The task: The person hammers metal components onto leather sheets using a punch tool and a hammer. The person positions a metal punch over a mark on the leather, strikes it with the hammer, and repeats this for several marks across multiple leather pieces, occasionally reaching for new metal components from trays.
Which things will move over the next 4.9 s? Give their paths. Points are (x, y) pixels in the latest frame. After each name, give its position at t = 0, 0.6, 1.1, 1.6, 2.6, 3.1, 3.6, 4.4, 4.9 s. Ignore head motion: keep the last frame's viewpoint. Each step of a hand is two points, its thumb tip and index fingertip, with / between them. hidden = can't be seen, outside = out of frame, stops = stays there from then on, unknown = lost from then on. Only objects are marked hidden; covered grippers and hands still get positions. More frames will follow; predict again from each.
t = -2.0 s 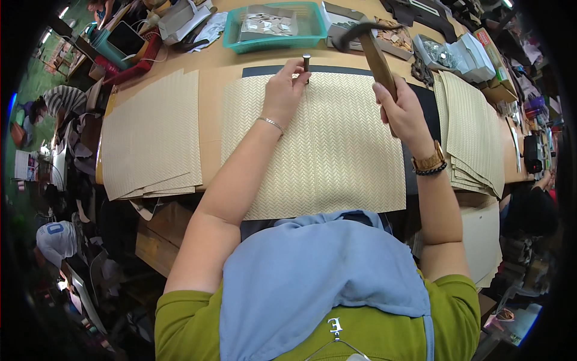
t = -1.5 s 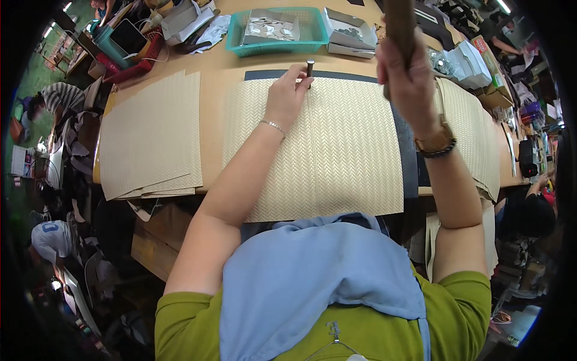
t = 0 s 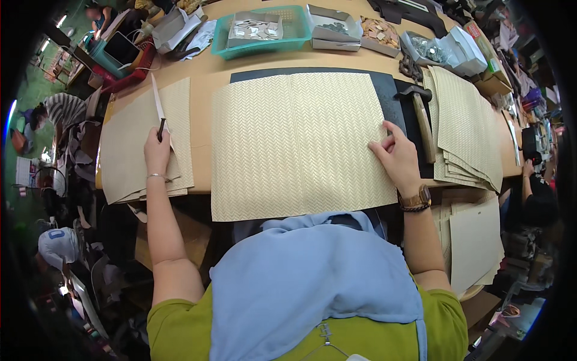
wooden-handled hammer: (421, 117) (421, 117) (421, 117) (417, 108) (420, 109) (421, 110) (387, 66) (335, 21) (414, 104)
metal punch: (161, 129) (153, 129) (350, 129) (247, 60) (274, 74) (278, 76) (277, 74) (284, 71) (224, 69)
cream woven leather sheet: (302, 144) (331, 136) (464, 121) stops
cream woven leather sheet: (135, 143) (132, 147) (270, 147) (287, 148) stops
left hand: (165, 130)/(162, 134) (163, 129)/(166, 129) (356, 135)/(355, 134) (252, 60)/(255, 52) (277, 77)/(274, 68) (280, 79)/(278, 69) (281, 78)/(277, 69) (283, 79)/(279, 72) (232, 65)/(234, 66)
right hand: (371, 147)/(383, 126) (430, 107)/(430, 107) (443, 115)/(449, 109) (418, 116)/(425, 113) unknown

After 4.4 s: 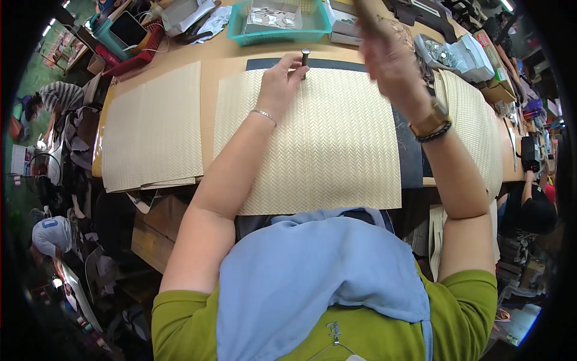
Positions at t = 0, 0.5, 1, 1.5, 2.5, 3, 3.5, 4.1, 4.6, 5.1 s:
wooden-handled hammer: (368, 18) (427, 105) (434, 116) (434, 116) (432, 107) (432, 108) (432, 107) (431, 107) (384, 53) (383, 2)
metal punch: (305, 61) (243, 54) (179, 118) (212, 95) (290, 55) (298, 59) (299, 59) (300, 60) (303, 58) (305, 58)
cream woven leather sheet: (307, 140) (307, 140) (310, 139) (385, 129) (470, 124) stops
cream woven leather sheet: (153, 130) (153, 130) (150, 129) (188, 127) (307, 133) stops
left hand: (304, 69)/(300, 62) (251, 50)/(252, 51) (195, 119)/(180, 125) (222, 98)/(227, 97) (292, 56)/(288, 48) (301, 59)/(299, 50) (303, 59)/(298, 51) (305, 61)/(298, 52) (308, 62)/(300, 54) (309, 62)/(302, 55)
right hand: (355, 44)/(353, 36) (417, 111)/(424, 101) (392, 125)/(394, 114) (499, 125)/(502, 120) (428, 116)/(438, 110) (428, 116)/(439, 110) (428, 116)/(439, 110) (426, 116)/(439, 109) (389, 72)/(386, 64) (364, 29)/(363, 23)

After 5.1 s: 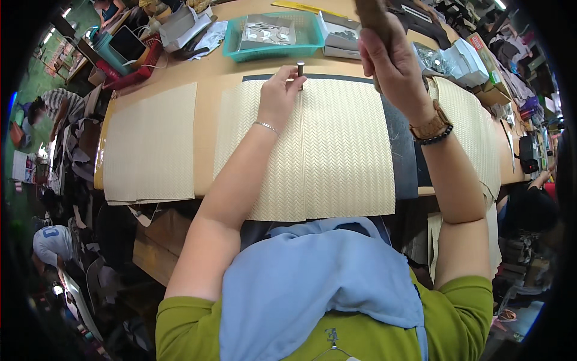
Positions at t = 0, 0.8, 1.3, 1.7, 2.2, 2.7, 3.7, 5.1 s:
wooden-handled hammer: (371, 18) (428, 111) (428, 111) (428, 111) (430, 119) (436, 106) (459, 102) (411, 95)
metal punch: (300, 75) (208, 87) (168, 142) (267, 109) (333, 95) (289, 73) (298, 76) (255, 67)
cream woven leather sheet: (304, 148) (304, 148) (362, 137) (460, 135) stops
cream woven leather sheet: (150, 144) (150, 144) (146, 148) (235, 148) (312, 149) stops
left hand: (305, 79)/(298, 72) (220, 90)/(209, 91) (177, 140)/(170, 146) (272, 117)/(276, 114) (334, 97)/(339, 93) (293, 74)/(288, 67) (304, 78)/(298, 70) (264, 61)/(264, 64)
right hand: (355, 46)/(354, 40) (378, 160)/(385, 140) (455, 121)/(455, 114) (471, 122)/(475, 115) (427, 132)/(438, 122) (442, 112)/(437, 120) (455, 109)/(451, 98) (410, 108)/(419, 98)

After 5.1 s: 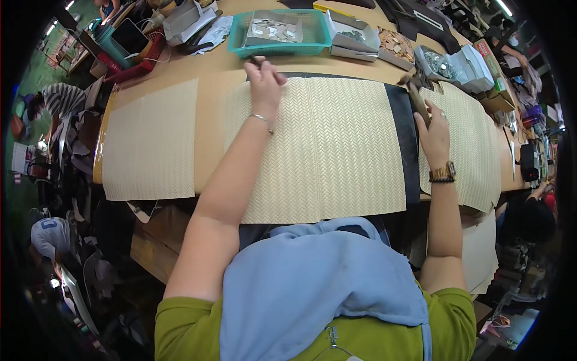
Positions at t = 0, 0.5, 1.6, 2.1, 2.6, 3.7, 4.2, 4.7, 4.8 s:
wooden-handled hammer: (417, 99) (433, 116) (428, 106) (392, 121) (387, 122) (376, 89) (370, 73) (372, 77) (366, 72)
metal punch: (259, 63) (168, 133) (373, 132) (294, 64) (305, 70) (312, 72) stops
cream woven leather sheet: (316, 149) (318, 150) (469, 141) stops
cream woven leather sheet: (150, 143) (150, 138) (315, 145) stops
left hand: (268, 57)/(268, 60) (183, 133)/(167, 135) (384, 131)/(378, 131) (296, 62)/(293, 53) (304, 71)/(307, 60) (312, 75)/(314, 64) (306, 72)/(309, 62) (311, 74)/(313, 63) (310, 74)/(313, 63)
right hand: (416, 112)/(424, 102) (381, 139)/(387, 122) (421, 120)/(432, 113) (395, 139)/(393, 133) (388, 143)/(390, 137) (380, 114)/(383, 107) (368, 93)/(369, 89) (371, 98)/(371, 93) (367, 92)/(368, 87)

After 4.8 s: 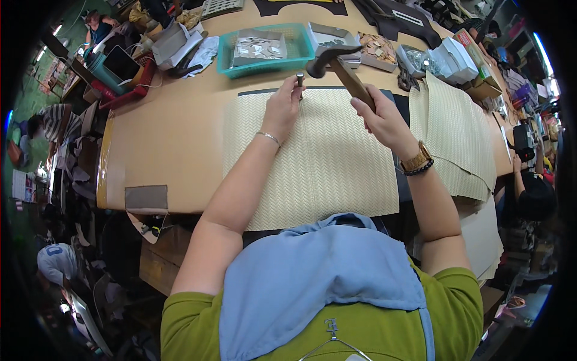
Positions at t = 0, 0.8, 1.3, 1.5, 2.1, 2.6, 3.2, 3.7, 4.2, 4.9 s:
wooden-handled hammer: (352, 81) (341, 75) (424, 128) (431, 145) stops
metal punch: (299, 85) (298, 86) (273, 68) (263, 61) (262, 76) (276, 58) (293, 38) (332, 61) (313, 81) (303, 81)
white cardboard box of metal discs: (334, 41) (334, 41) (334, 41) (334, 41) (338, 56) (338, 62) (327, 47) (379, 62) (385, 82) (358, 72)
cardboard box of metal studs: (344, 68) (344, 68) (344, 68) (344, 68) (344, 68) (344, 68) (344, 68) (344, 68) (335, 66) (321, 66)
teal plastic basket: (266, 50) (266, 50) (266, 50) (265, 48) (263, 58) (248, 63) stops
left hand: (300, 88)/(301, 77) (301, 87)/(300, 80) (282, 73)/(277, 71) (271, 66)/(266, 59) (264, 80)/(259, 73) (316, 57)/(298, 56) (298, 44)/(297, 44) (340, 65)/(328, 56) (316, 84)/(306, 79) (309, 83)/(298, 78)
right hand: (353, 101)/(355, 95) (353, 97)/(356, 90) (412, 117)/(416, 109) (348, 73)/(349, 63) (343, 79)/(340, 80) (367, 68)/(365, 69) (372, 64)/(366, 73) (407, 67)/(399, 66) (414, 81)/(408, 83) (381, 78)/(384, 75)

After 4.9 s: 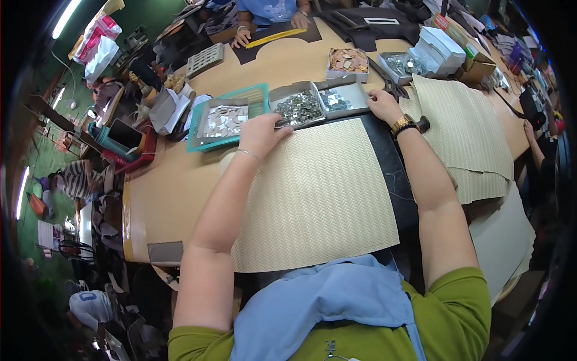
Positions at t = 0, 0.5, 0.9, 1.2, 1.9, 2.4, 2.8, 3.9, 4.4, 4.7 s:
metal punch: (283, 127) (299, 87) (341, 90) (350, 96) stops
cream woven leather sheet: (311, 195) (311, 195) (311, 195) (311, 195) (306, 196) (310, 193) (326, 197) (312, 210) (317, 206) (317, 206)
small metal stud: hidden hidden hidden hidden hidden hidden hidden hidden (305, 124) (313, 149)
left hand: (288, 128)/(278, 124) (301, 94)/(298, 88) (345, 92)/(337, 83) (344, 96)/(339, 88) (240, 224)/(227, 209) (236, 219)/(231, 210) (258, 235)/(242, 220) (253, 240)/(248, 230) (249, 222)/(240, 209) (310, 157)/(313, 152)
right hand: (364, 98)/(367, 92) (350, 101)/(354, 94) (363, 94)/(361, 91) (360, 96)/(360, 93) (365, 183)/(369, 160) (371, 180)/(376, 156) (393, 179)/(395, 154) (287, 115)/(288, 109) (301, 115)/(303, 114) (314, 149)/(317, 144)

